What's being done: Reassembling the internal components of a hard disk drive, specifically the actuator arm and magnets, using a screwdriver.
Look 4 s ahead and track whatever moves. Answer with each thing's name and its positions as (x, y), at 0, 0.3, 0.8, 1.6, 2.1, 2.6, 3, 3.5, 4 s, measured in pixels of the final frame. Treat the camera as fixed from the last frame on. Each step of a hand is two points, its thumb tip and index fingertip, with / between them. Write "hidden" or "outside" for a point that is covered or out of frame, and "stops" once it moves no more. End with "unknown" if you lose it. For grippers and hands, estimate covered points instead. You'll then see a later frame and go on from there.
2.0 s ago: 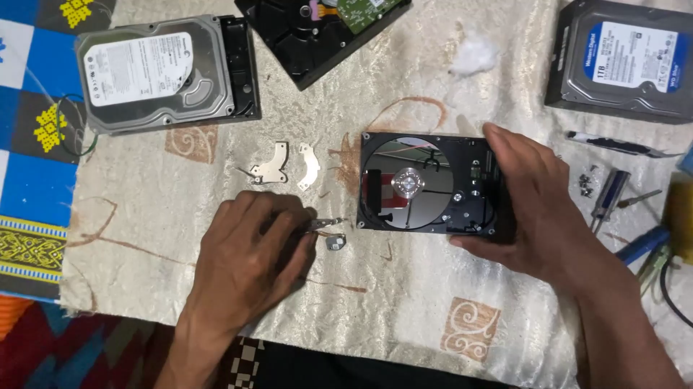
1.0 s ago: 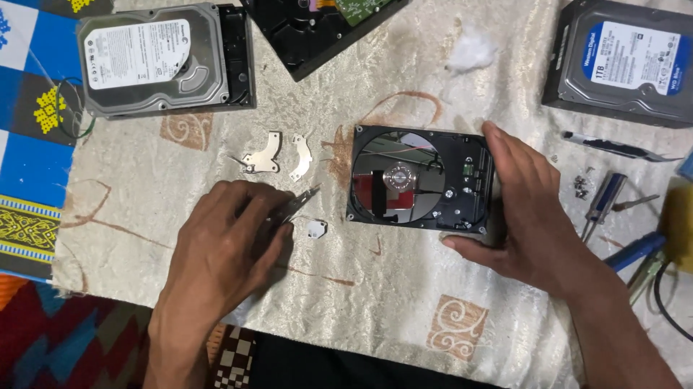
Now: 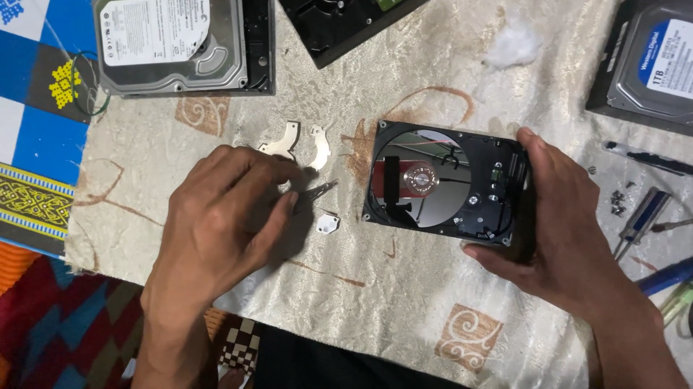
narrow curved silver magnet bracket: (322, 148) (322, 148) (323, 133) (488, 238) (498, 234) (488, 232) (495, 226) (495, 216) (481, 217)
left hand: (292, 190)/(293, 171) (303, 149)/(285, 146) (317, 142)/(301, 161) (461, 258)/(463, 257) (456, 263)/(494, 229) (469, 225)/(479, 223) (447, 202)/(470, 215) (450, 176)/(452, 161) (446, 167)/(446, 150)
right hand: (470, 253)/(525, 140) (471, 256)/(523, 141) (471, 256)/(528, 143) (500, 252)/(503, 215) (522, 237)/(512, 219) (511, 253)/(508, 223) (512, 240)/(504, 214) (530, 223)/(502, 199) (521, 210)/(486, 196)

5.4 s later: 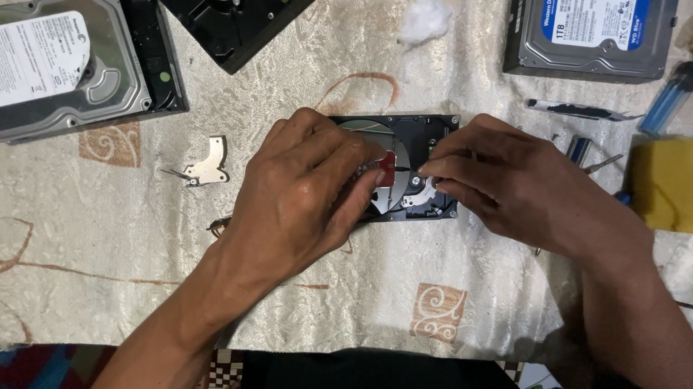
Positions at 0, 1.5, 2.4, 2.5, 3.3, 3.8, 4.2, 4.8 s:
narrow curved silver magnet bracket: (423, 194) (418, 201) (415, 194) (416, 192) (422, 188) (421, 188) (430, 195) (437, 217)
left hand: (383, 173)/(379, 151) (379, 209)/(393, 189) (381, 205)/(392, 190) (382, 207)/(394, 188) (393, 210)/(393, 182) (393, 210)/(398, 179) (394, 212)/(396, 183) (416, 189)/(416, 189)
right hand: (436, 191)/(420, 172) (472, 196)/(418, 195) (426, 200)/(420, 173) (426, 202)/(418, 169) (425, 204)/(431, 158) (427, 201)/(438, 155) (433, 198)/(448, 182) (430, 271)/(445, 242)

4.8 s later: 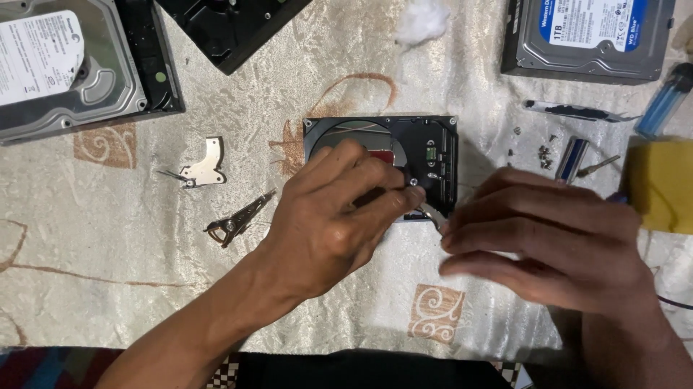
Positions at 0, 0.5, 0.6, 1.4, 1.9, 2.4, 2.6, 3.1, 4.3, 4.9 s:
narrow curved silver magnet bracket: (435, 217) (433, 251) (431, 240) (424, 199) (422, 201) (429, 195) (436, 193) (434, 193) (420, 188) (404, 197)
left hand: (414, 189)/(414, 189) (410, 202)/(432, 212) (424, 195)/(428, 188) (396, 177)/(394, 160) (394, 177)/(397, 157) (406, 198)/(405, 173) (425, 214)/(409, 197) (413, 199)/(397, 210) (384, 175)/(387, 156) (383, 174)/(386, 152)
right hand: (429, 272)/(444, 242) (432, 257)/(425, 238) (433, 251)/(428, 235) (428, 218)/(420, 197) (431, 218)/(419, 194) (460, 196)/(460, 171) (452, 200)/(447, 165) (450, 199)/(439, 170) (442, 186)/(437, 157) (420, 198)/(427, 209)

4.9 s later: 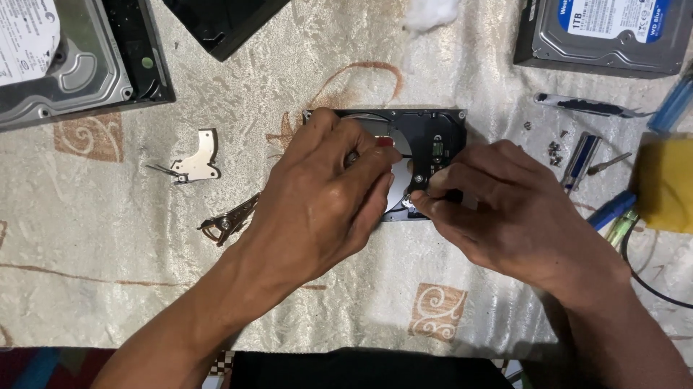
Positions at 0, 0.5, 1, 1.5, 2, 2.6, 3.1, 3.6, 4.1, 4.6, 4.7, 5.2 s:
narrow curved silver magnet bracket: (415, 199) (425, 204) (425, 204) (413, 217) (410, 223) (448, 222) (431, 217) (415, 216) (413, 211) (418, 213) (412, 216) (412, 216)
screwdriver with dark blue handle: (578, 166) (578, 166) (578, 166) (578, 166) (578, 166) (578, 166) (569, 193) (590, 185) outside outside outside outside
left hand: (391, 172)/(394, 149) (387, 235)/(395, 102) (344, 221)/(419, 101) (364, 238)/(428, 112) (402, 218)/(423, 96) (428, 206)/(427, 80) (416, 188)/(424, 115) (408, 207)/(390, 163) (407, 218)/(398, 153) (455, 215)/(433, 146) (455, 204)/(439, 145) (472, 143)/(479, 100)
right hand: (427, 197)/(435, 209) (468, 199)/(479, 106) (452, 185)/(459, 116) (427, 198)/(446, 121) (412, 221)/(439, 118) outside (576, 167)/(606, 127) (587, 160)/(615, 135) outside outside outside outside/(690, 149)

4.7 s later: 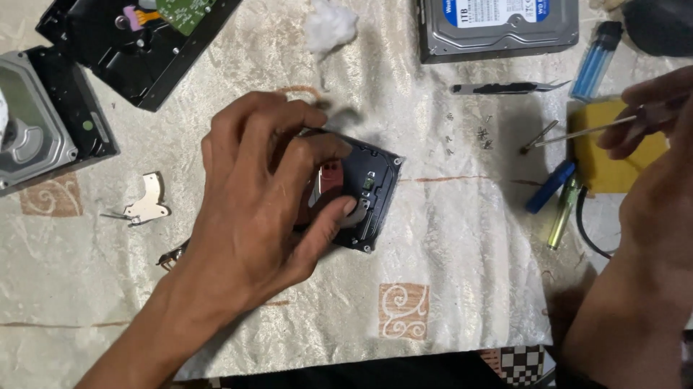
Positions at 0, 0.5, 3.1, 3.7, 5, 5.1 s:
actuator arm: (173, 256) hidden (190, 244) hidden hidden hidden
screwdriver with dark blue handle: (633, 118) (609, 134) (565, 161) (610, 105) (519, 142) (499, 152)
left hand: (355, 198)/(331, 147) (353, 140)/(342, 102) (194, 270)/(178, 217) (329, 242)/(310, 199) (352, 214)/(357, 210) (357, 217)/(357, 213)
right hand: outside/(632, 92) (659, 153)/(615, 108) (575, 108)/(569, 90) (604, 90)/(599, 83) (557, 120)/(566, 100) (522, 133)/(536, 113)

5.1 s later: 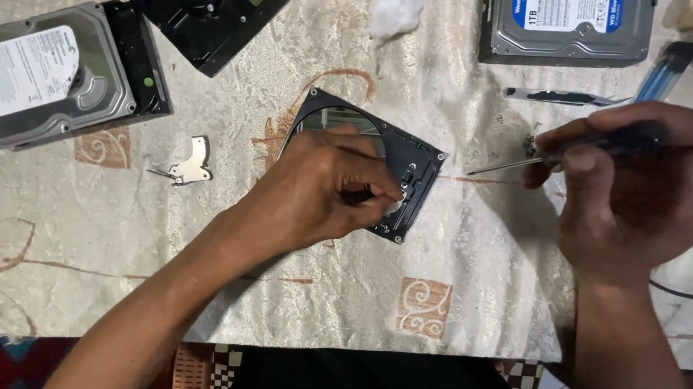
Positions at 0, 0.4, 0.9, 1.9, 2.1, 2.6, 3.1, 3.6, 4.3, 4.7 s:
screwdriver with dark blue handle: (561, 157) (550, 162) (551, 162) (547, 162) (552, 168) (479, 208) (464, 204) (464, 203) (462, 222) (459, 223)
left hand: (398, 206)/(399, 202) (397, 206)/(411, 191) (402, 207)/(414, 194) (386, 216)/(402, 198) (379, 216)/(399, 194) (383, 211)/(355, 226) (381, 219)/(357, 230) stops
right hand: (585, 141)/(601, 123) (574, 150)/(595, 131) (569, 142)/(589, 131) (571, 143)/(585, 131) (576, 156)/(589, 139) (488, 201)/(504, 192) (467, 196)/(488, 186) (463, 200)/(482, 190) (463, 238)/(463, 206) (450, 240)/(453, 216)

